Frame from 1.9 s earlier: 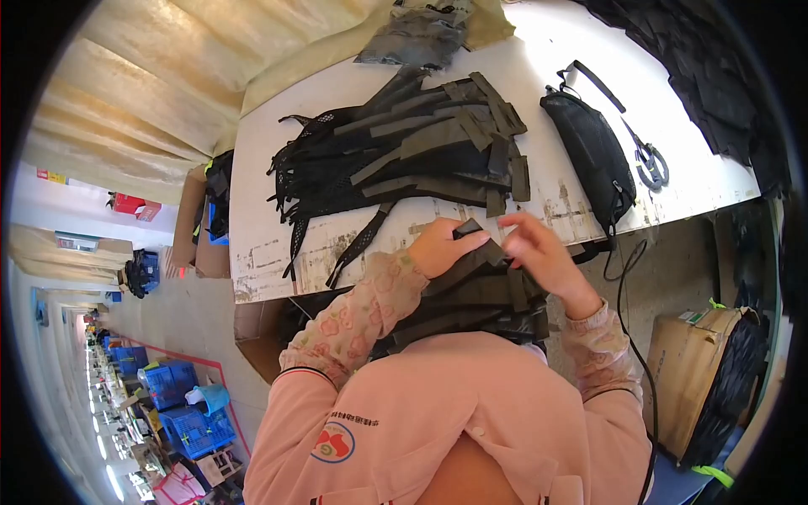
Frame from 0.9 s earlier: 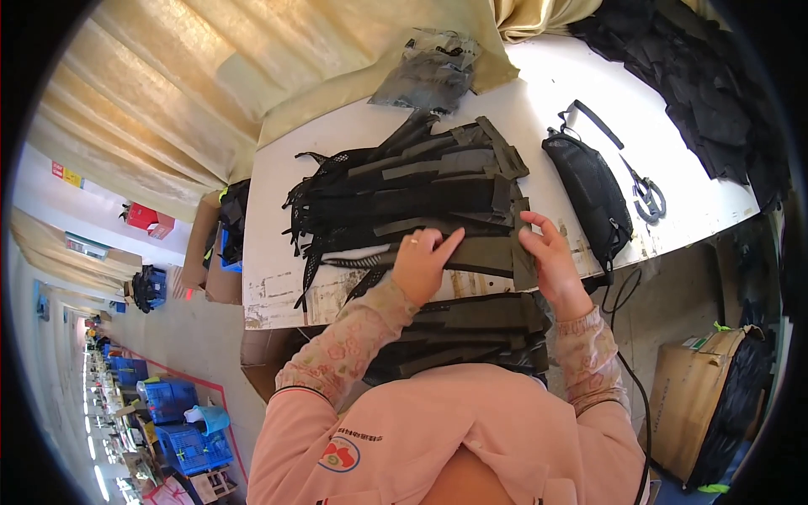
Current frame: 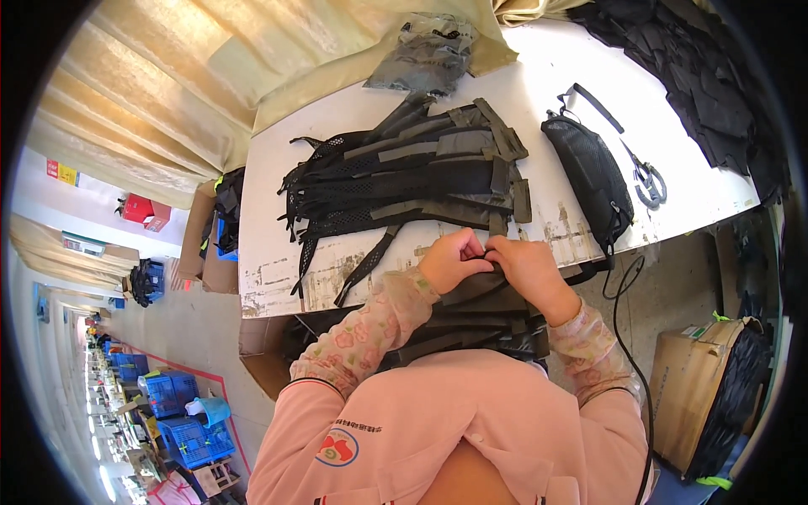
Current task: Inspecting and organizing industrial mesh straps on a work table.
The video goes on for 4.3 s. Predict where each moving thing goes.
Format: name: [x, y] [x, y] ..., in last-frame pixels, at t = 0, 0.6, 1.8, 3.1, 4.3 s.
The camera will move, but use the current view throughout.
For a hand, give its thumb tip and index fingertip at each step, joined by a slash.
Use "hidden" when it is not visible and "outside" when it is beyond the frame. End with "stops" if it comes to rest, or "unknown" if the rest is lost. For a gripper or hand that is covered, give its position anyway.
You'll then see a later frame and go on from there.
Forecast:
black mesh strap with olive end: [452, 295] [454, 312] [453, 311] [431, 319] [431, 319]
black mesh strap with olive end: [407, 210] [407, 210] [407, 210] [441, 265] [444, 281]
left hand: [490, 268]/[477, 257] [494, 277]/[486, 270] [502, 276]/[499, 273] [478, 237]/[464, 230] [464, 244]/[475, 237]
right hand: [495, 256]/[498, 242] [508, 250]/[508, 259] [521, 283]/[522, 268] [492, 230]/[494, 212] [496, 259]/[491, 256]

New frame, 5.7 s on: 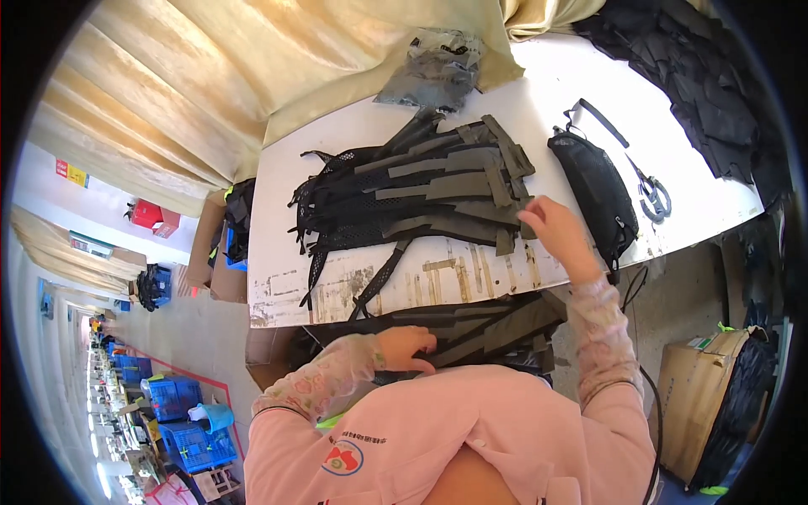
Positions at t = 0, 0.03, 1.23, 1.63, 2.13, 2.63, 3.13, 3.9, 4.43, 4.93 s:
black mesh strap with olive end: [414, 189] [413, 189] [441, 283] [426, 286] [437, 295] [436, 311] [437, 322] [441, 343] [441, 343] hidden
black mesh strap with olive end: hidden hidden [420, 226] [420, 226] [420, 226] [420, 226] [420, 226] [422, 219] [447, 280] [445, 301]
left hand: [432, 361]/[426, 347] [432, 363]/[426, 347] [492, 260]/[476, 253] [499, 294]/[484, 286] [485, 279]/[487, 273] [482, 275]/[486, 264] [485, 287]/[478, 292] [465, 308]/[453, 285] [496, 260]/[490, 253] [490, 265]/[478, 257]
right hand: [527, 228]/[539, 222] [517, 216]/[529, 212] [503, 262]/[504, 242] [501, 255]/[508, 253] [509, 272]/[499, 271] [505, 278]/[503, 273] [508, 292]/[510, 274] [524, 232]/[532, 235] [516, 269]/[527, 252] [508, 265]/[505, 240]

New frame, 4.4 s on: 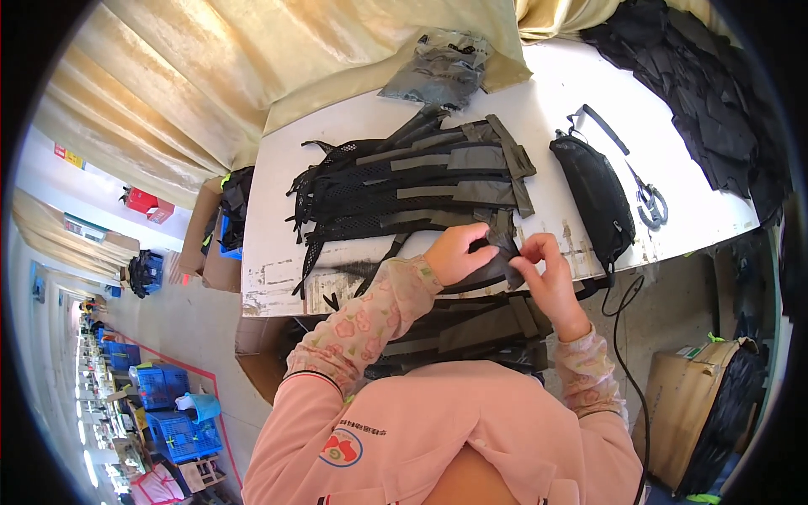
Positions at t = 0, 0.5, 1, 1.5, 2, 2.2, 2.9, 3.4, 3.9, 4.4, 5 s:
black mesh strap with olive end: [444, 275] [441, 296] [438, 313] [438, 313] [436, 301] [436, 312] [424, 322] [433, 332] stops
black mesh strap with olive end: hidden [409, 220] [409, 220] [409, 220] [409, 220] [409, 220] [409, 220] [405, 241] [452, 286] [448, 309] [446, 313]
left hand: [494, 257]/[488, 249] [487, 262]/[475, 254] [496, 291]/[488, 281] [489, 279]/[488, 270] [475, 266]/[485, 256] [486, 281]/[486, 271] [472, 355]/[482, 313] [462, 289]/[465, 251] [495, 254]/[483, 251] [493, 287]/[482, 278] [488, 285]/[485, 279]
right hand: [514, 266]/[526, 250] [506, 262]/[504, 238] [501, 250]/[509, 252] [509, 256]/[505, 268] [499, 279]/[499, 277] [506, 265]/[508, 261] [532, 288]/[541, 285] [498, 287]/[512, 282] [508, 267]/[513, 243] [502, 265]/[506, 262] [505, 261]/[501, 276]

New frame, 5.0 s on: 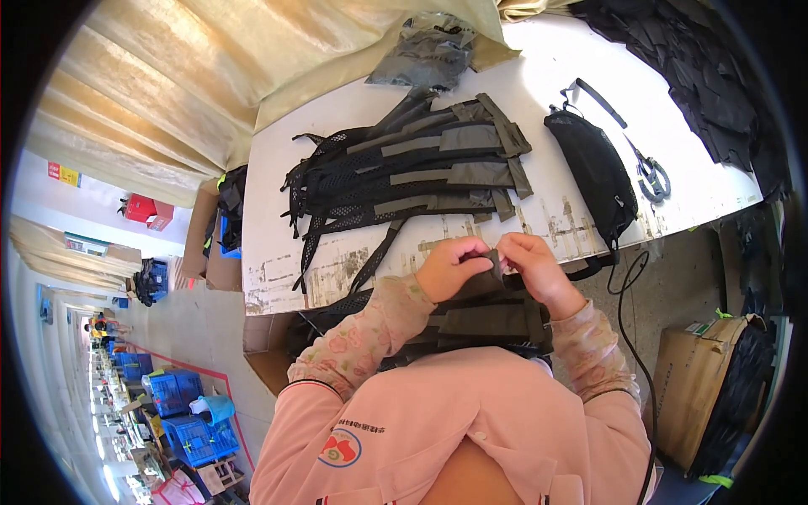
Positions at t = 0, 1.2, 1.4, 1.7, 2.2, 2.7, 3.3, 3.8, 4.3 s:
black mesh strap with olive end: [444, 299] [434, 308] [429, 308] [426, 312] [426, 312] [426, 312] hidden hidden hidden
black mesh strap with olive end: [414, 177] [414, 177] [414, 177] [416, 176] [415, 249] [431, 281] [428, 273] [430, 282] [429, 290]
left hand: [489, 268]/[486, 262] [490, 316]/[497, 280] [480, 348]/[500, 309] [481, 332]/[496, 298] [501, 242]/[492, 237] [501, 271]/[486, 264] [480, 260]/[475, 253] [457, 244]/[470, 237] [474, 246]/[475, 243]
right hand: [506, 242]/[503, 258] [539, 289]/[542, 278] [536, 218]/[547, 212] [523, 180]/[530, 175] [518, 242]/[516, 224] [506, 243]/[509, 240] [499, 252]/[499, 258] [496, 267]/[478, 258] [531, 219]/[528, 214]

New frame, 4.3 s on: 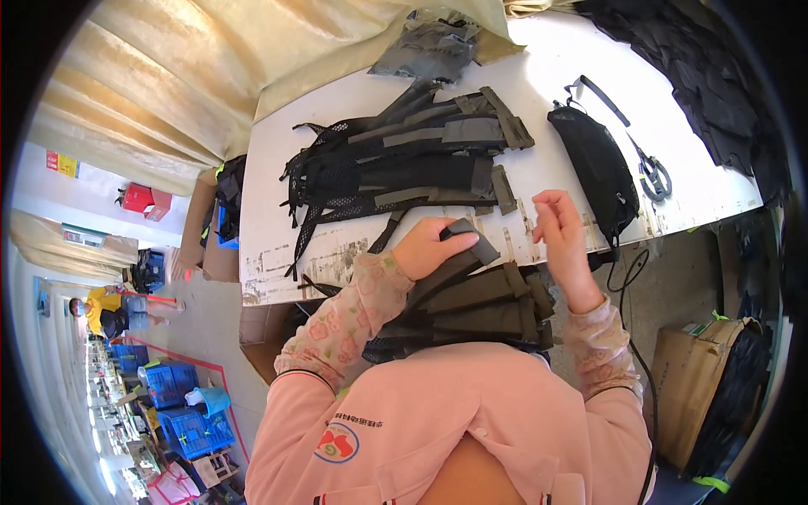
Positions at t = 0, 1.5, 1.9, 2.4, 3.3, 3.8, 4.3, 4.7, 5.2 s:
black mesh strap with olive end: [427, 285] [374, 324] [412, 337] hidden hidden hidden hidden hidden hidden
black mesh strap with olive end: [401, 198] [417, 182] [400, 193] [383, 218] [404, 231] stops
left hand: [473, 242]/[474, 239] [486, 312]/[486, 290] [457, 253]/[450, 225] [483, 240]/[476, 230] [484, 260]/[477, 252] [488, 265]/[481, 256] stops
right hand: [530, 215]/[527, 210] [491, 169]/[507, 154] [481, 185]/[489, 168] [490, 237]/[498, 223] [490, 256]/[494, 241] [493, 260]/[494, 245] stops

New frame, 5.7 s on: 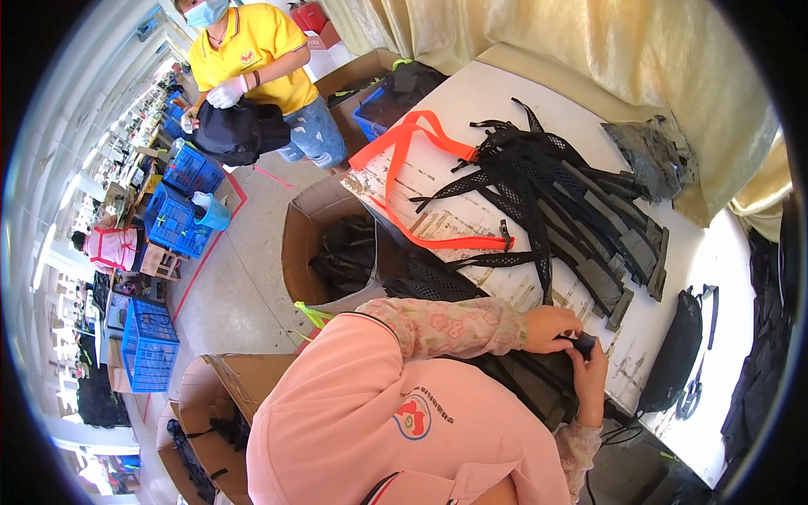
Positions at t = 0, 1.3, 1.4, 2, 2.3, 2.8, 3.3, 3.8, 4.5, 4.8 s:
black mesh strap with olive end: [543, 271] [567, 279] [569, 281] [554, 298] [531, 294] [526, 291] [521, 292] [511, 292] [520, 286] [522, 285]
left hand: [569, 348]/[572, 338] [607, 353]/[614, 342] [605, 355]/[611, 344] [603, 361]/[628, 330] [611, 347]/[611, 340] [600, 345]/[595, 333] [590, 375]/[589, 361] [600, 364]/[600, 352] [613, 364]/[616, 360] [608, 353]/[605, 339]
right hand: [573, 350]/[581, 342] [603, 363]/[616, 354] [602, 366]/[616, 355] [625, 351]/[637, 339] [613, 353]/[638, 338] [619, 345]/[622, 331] [614, 354]/[614, 353] [620, 352]/[612, 362] [617, 359]/[620, 350] [628, 362]/[635, 356]

